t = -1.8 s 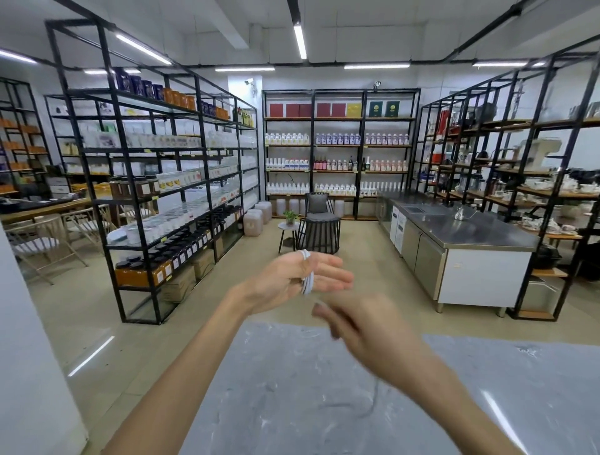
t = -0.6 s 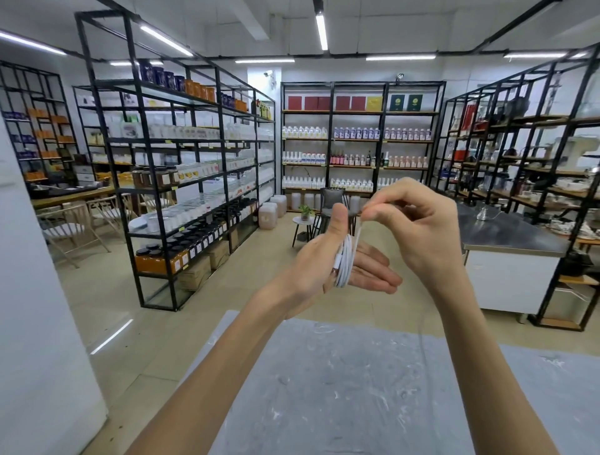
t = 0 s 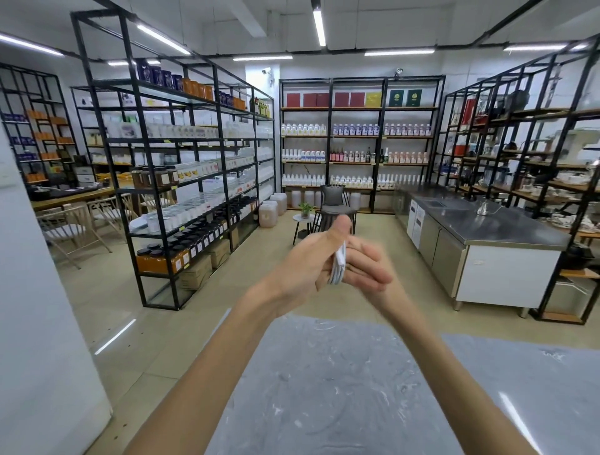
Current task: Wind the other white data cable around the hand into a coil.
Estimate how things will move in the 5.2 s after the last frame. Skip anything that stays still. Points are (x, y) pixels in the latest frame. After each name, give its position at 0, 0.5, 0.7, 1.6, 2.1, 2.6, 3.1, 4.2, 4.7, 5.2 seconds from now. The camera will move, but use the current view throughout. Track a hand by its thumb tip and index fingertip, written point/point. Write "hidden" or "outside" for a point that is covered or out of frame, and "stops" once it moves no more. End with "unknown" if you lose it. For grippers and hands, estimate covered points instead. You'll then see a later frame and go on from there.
white data cable: (338, 264) (320, 288) (352, 299) (339, 270) (334, 296) (343, 302) (336, 357) outside outside outside
left hand: (345, 218)/(375, 264) (339, 275)/(353, 292) (362, 272)/(399, 307) (334, 231)/(383, 275) (354, 296)/(369, 303) (354, 277)/(388, 302) (351, 322)/(370, 370) outside outside outside
right hand: (335, 250)/(324, 258) (348, 295)/(349, 301) (367, 223)/(364, 225) (329, 264)/(338, 278) (339, 298)/(346, 303) (343, 282)/(338, 281) (356, 341)/(348, 343) outside outside outside

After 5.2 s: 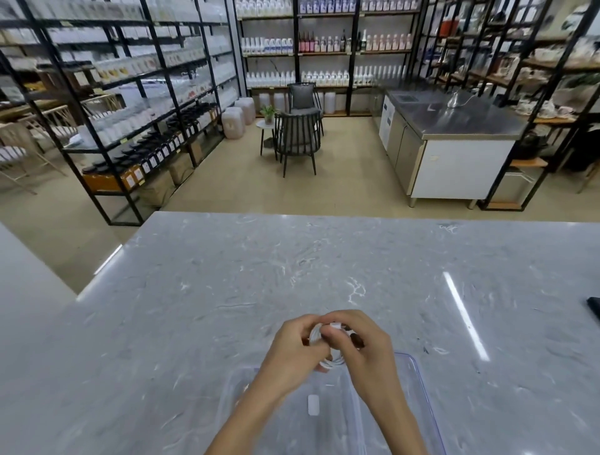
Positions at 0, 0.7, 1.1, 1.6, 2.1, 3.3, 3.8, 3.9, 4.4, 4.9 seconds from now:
white data cable: (330, 346) (350, 308) (356, 310) (357, 311) (355, 321) (327, 327) (320, 325) (320, 319) (318, 310) (328, 311)
left hand: (329, 344)/(340, 333) (333, 310)/(337, 306) (340, 322)/(346, 317) (332, 292)/(347, 306) (347, 307)/(352, 312) (321, 313)/(330, 301) (312, 317)/(324, 304) (318, 319)/(323, 301) (310, 311)/(319, 299) (325, 312)/(331, 305)
right hand: (329, 326)/(321, 322) (354, 283)/(350, 286) (370, 283)/(365, 284) (343, 291)/(337, 286) (362, 291)/(358, 290) (327, 320)/(317, 316) (329, 330)/(323, 300) (320, 328)/(321, 293) (319, 307)/(314, 287) (327, 305)/(326, 284)

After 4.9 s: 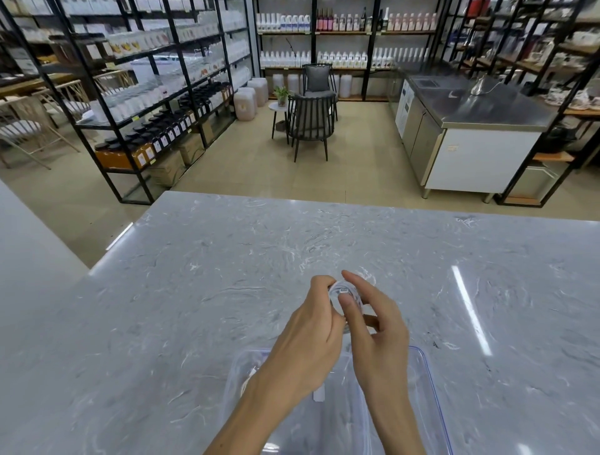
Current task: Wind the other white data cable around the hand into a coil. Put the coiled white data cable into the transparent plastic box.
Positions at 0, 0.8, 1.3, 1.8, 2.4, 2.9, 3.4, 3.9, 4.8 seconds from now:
white data cable: (344, 301) (365, 302) (337, 303) (299, 381) (292, 389) (292, 382) (290, 382) (286, 381) (291, 371)
left hand: (340, 302)/(347, 295) (356, 306)/(372, 290) (333, 307)/(341, 277) (299, 387)/(293, 361) (273, 389)/(272, 381) (247, 389)/(233, 357) (242, 401)/(233, 356) (249, 398)/(234, 356) (243, 389)/(234, 348)
right hand: (343, 296)/(344, 273) (399, 287)/(399, 279) (360, 296)/(355, 285) (311, 379)/(299, 365) (302, 392)/(295, 379) (300, 382)/(303, 374) (307, 373)/(301, 379) (303, 377)/(295, 385) (353, 410)/(370, 372)

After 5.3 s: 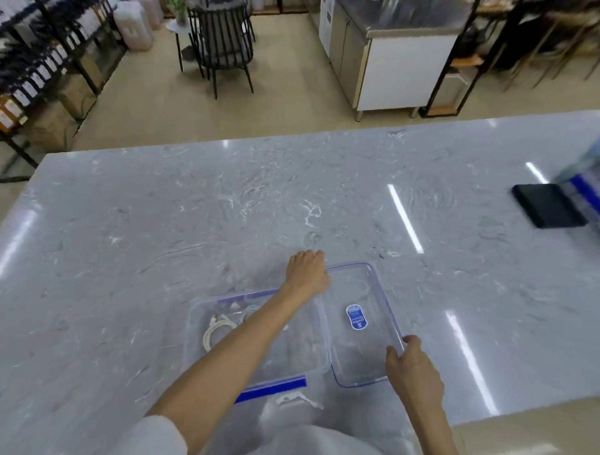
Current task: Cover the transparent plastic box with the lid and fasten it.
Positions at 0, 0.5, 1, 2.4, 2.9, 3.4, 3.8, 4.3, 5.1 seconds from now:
transparent lid with blue rim and label: (358, 320) (358, 321) (364, 275) (261, 332) stops
left hand: (319, 269)/(317, 257) (328, 274)/(326, 267) (316, 244)/(306, 231) (199, 347)/(187, 349) (198, 349)/(186, 350) (199, 349)/(186, 347) (199, 348)/(186, 338) (204, 354)/(184, 310) (264, 297)/(259, 276)
right hand: (392, 349)/(403, 342) (388, 373)/(407, 349) (414, 314)/(424, 301) (316, 316)/(327, 292) (316, 319)/(327, 295) (315, 321)/(327, 296) (311, 326)/(326, 297) (317, 328)/(327, 300) (253, 331)/(275, 295)

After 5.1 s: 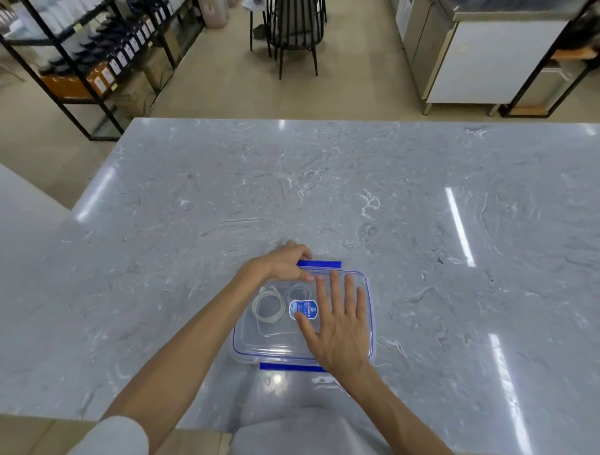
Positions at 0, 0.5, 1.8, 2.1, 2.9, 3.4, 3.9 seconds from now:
transparent plastic box with blue latches: (302, 319) (303, 319) (309, 280) (310, 274) (312, 274) (318, 264) (319, 201)
transparent lid with blue rim and label: (303, 312) (304, 312) (310, 273) (310, 268) (311, 266) (318, 258) (319, 194)
left hand: (312, 279)/(310, 259) (314, 276)/(316, 262) (291, 318)/(282, 289) (283, 310)/(284, 285) (270, 291)/(248, 267) (305, 312)/(297, 279) (314, 238)/(305, 212)
right hand: (299, 310)/(324, 279) (299, 310)/(325, 279) (331, 320)/(336, 295) (335, 313)/(335, 288) (376, 298)/(383, 276) (330, 322)/(341, 289) (327, 243)/(340, 215)

